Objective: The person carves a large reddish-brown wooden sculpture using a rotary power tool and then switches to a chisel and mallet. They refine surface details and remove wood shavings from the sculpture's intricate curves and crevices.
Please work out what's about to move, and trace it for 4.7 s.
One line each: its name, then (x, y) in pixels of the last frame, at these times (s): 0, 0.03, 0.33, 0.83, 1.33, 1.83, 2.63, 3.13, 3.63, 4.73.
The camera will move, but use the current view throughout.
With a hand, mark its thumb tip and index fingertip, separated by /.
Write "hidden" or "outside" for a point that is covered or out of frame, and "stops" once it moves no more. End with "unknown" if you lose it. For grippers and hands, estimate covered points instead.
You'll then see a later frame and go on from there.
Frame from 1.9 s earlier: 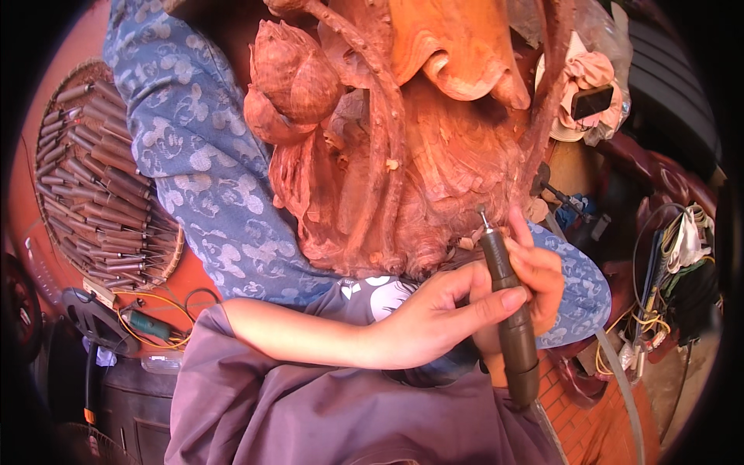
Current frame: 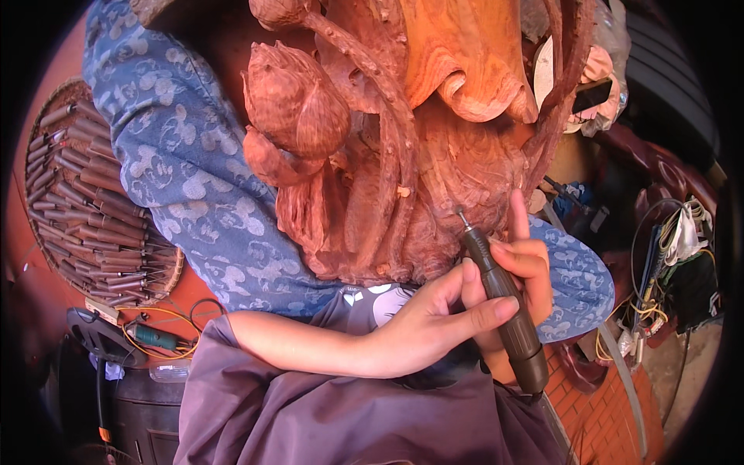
dark handheld rotary carving tool: (506, 305) (506, 302) (509, 298) (517, 292) (512, 293) (515, 290) (514, 288) (511, 290) (504, 294) (511, 291)
left hand: (508, 305)/(505, 295) (507, 302)/(506, 289) (497, 294)/(507, 271) (508, 283)/(517, 263) (498, 287)/(506, 274) (502, 286)/(506, 285) (504, 277)/(506, 272) (499, 279)/(505, 262) (488, 282)/(499, 267) (495, 278)/(503, 266)
right hand: (466, 266)/(492, 253) (464, 264)/(490, 250) (460, 259)/(480, 240) (473, 255)/(493, 234) (465, 259)/(483, 242) (465, 260)/(484, 233) (470, 253)/(489, 229) (469, 251)/(489, 229) (462, 256)/(478, 233) (470, 252)/(487, 231)

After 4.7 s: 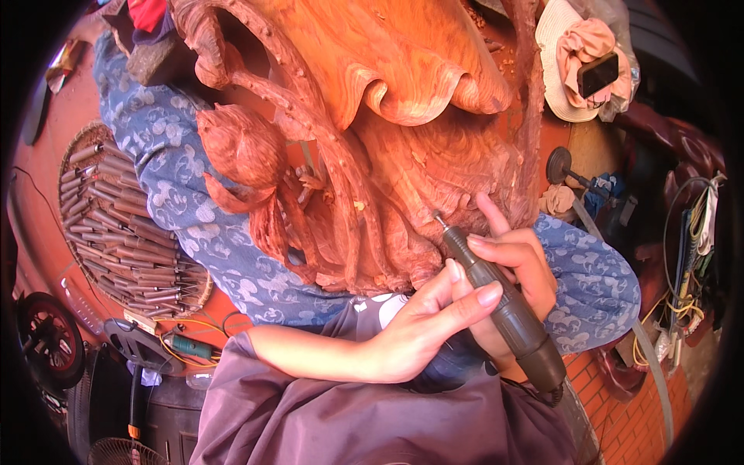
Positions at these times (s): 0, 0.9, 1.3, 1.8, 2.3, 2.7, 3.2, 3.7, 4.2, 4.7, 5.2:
left hand: (484, 291)/(502, 277) (483, 288)/(498, 280) (490, 292)/(505, 278) (488, 293)/(502, 275) (488, 293)/(501, 278) (495, 291)/(508, 278) (493, 288)/(511, 258) (489, 289)/(508, 267) (500, 297)/(519, 280) (500, 286)/(521, 267) (501, 288)/(517, 272)
right hand: (457, 264)/(473, 241) (460, 262)/(475, 242) (464, 264)/(482, 248) (460, 260)/(474, 245) (459, 260)/(474, 247) (460, 261)/(480, 244) (463, 265)/(486, 242) (458, 269)/(479, 244) (464, 278)/(479, 247) stops

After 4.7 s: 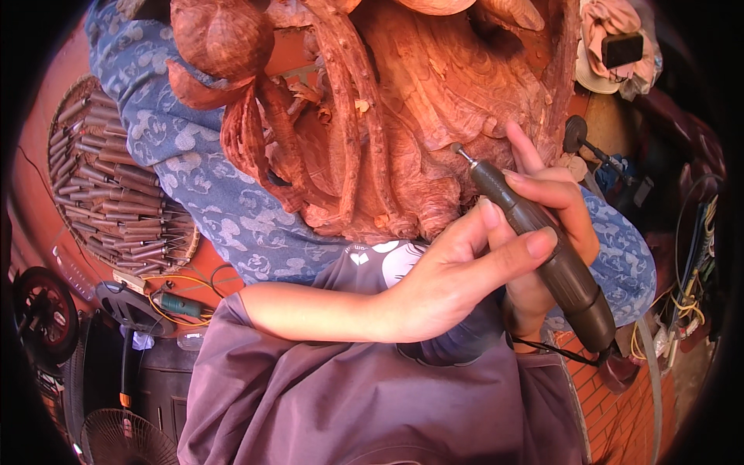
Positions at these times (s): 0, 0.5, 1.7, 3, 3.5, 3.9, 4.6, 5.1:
dark handheld rotary carving tool: (544, 251) (543, 250) (529, 259) (535, 253) (535, 249) (537, 250) (542, 247) (546, 246)
left hand: (533, 232)/(551, 218) (534, 236)/(546, 223) (519, 234)/(530, 221) (518, 228)/(539, 204) (512, 225)/(538, 201) (517, 222)/(539, 196) (520, 222)/(544, 197) (524, 219)/(542, 194)
right hand: (490, 212)/(511, 179) (493, 216)/(508, 178) (477, 201)/(496, 174) (487, 190)/(504, 172) (473, 198)/(495, 177) (485, 190)/(498, 174) (487, 190)/(499, 172) (491, 192)/(505, 171)

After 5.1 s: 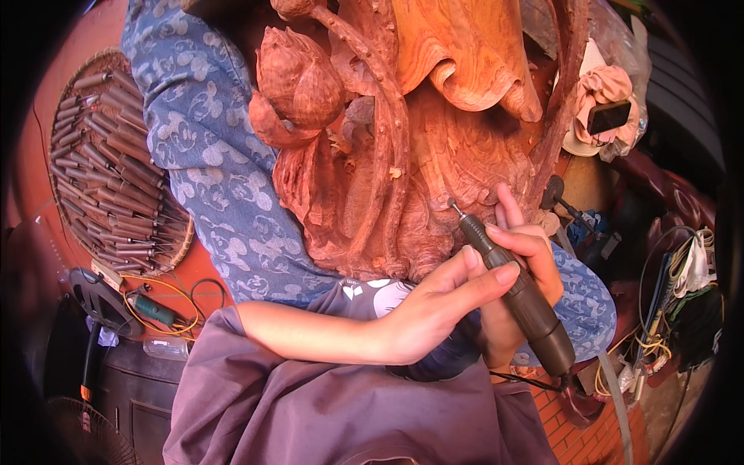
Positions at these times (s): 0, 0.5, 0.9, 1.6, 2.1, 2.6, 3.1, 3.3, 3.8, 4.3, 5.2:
left hand: (500, 269)/(516, 249) (493, 272)/(511, 260) (494, 272)/(511, 266) (502, 273)/(515, 271) (507, 273)/(521, 275) (510, 272)/(523, 265) (513, 271)/(528, 263) (515, 266)/(531, 252) (514, 269)/(531, 258) (506, 269)/(522, 259) (498, 270)/(515, 258)

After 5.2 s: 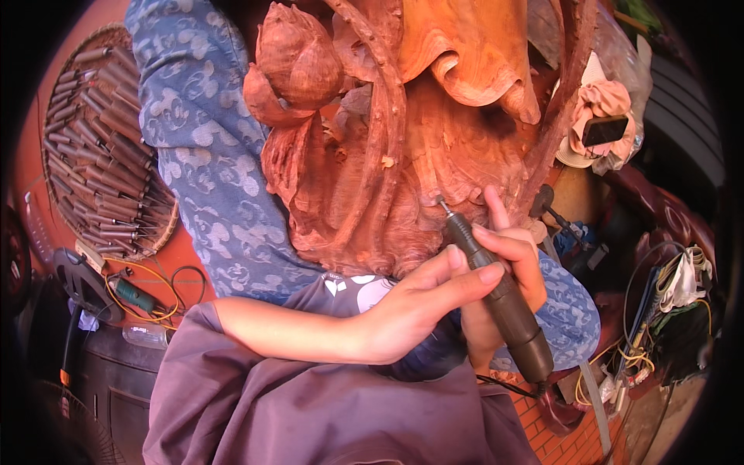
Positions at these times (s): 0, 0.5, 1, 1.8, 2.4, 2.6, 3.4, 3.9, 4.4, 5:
dark handheld rotary carving tool: (500, 294) (502, 292) (508, 290) (504, 296) (560, 273) (543, 270) (537, 264) stops
left hand: (487, 270)/(504, 261) (485, 267)/(503, 255) (487, 264)/(504, 252) (479, 271)/(497, 263) (489, 371)/(535, 314) (483, 361)/(534, 298) (470, 345)/(526, 269) (467, 345)/(524, 267) unknown
right hand: (461, 245)/(477, 232) (462, 242)/(479, 230) (462, 247)/(485, 227) (457, 254)/(481, 233) (515, 252)/(539, 231) (494, 244)/(514, 226) (484, 242)/(510, 220) (483, 242)/(508, 222) (481, 244)/(506, 225) (491, 244)/(509, 222)

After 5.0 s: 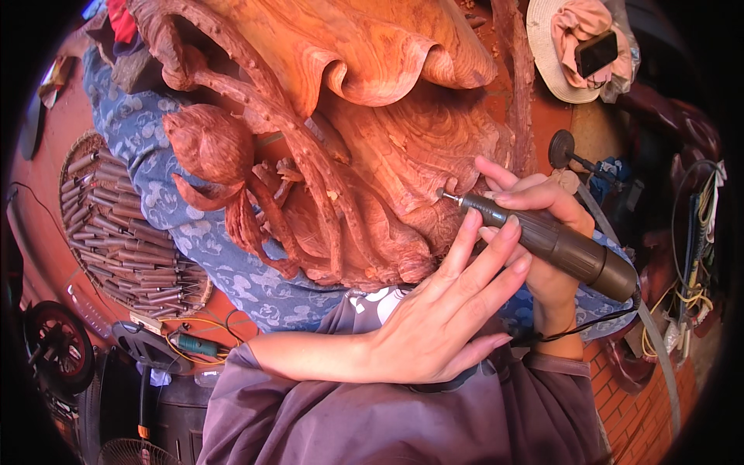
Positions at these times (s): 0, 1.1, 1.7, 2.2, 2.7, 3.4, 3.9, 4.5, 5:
right hand: (487, 234)/(501, 204) (490, 239)/(502, 199) (494, 222)/(506, 188) (500, 224)/(508, 188) (495, 235)/(504, 198) (485, 224)/(505, 197) (493, 228)/(513, 197) (493, 229)/(515, 201) (491, 224)/(517, 204)

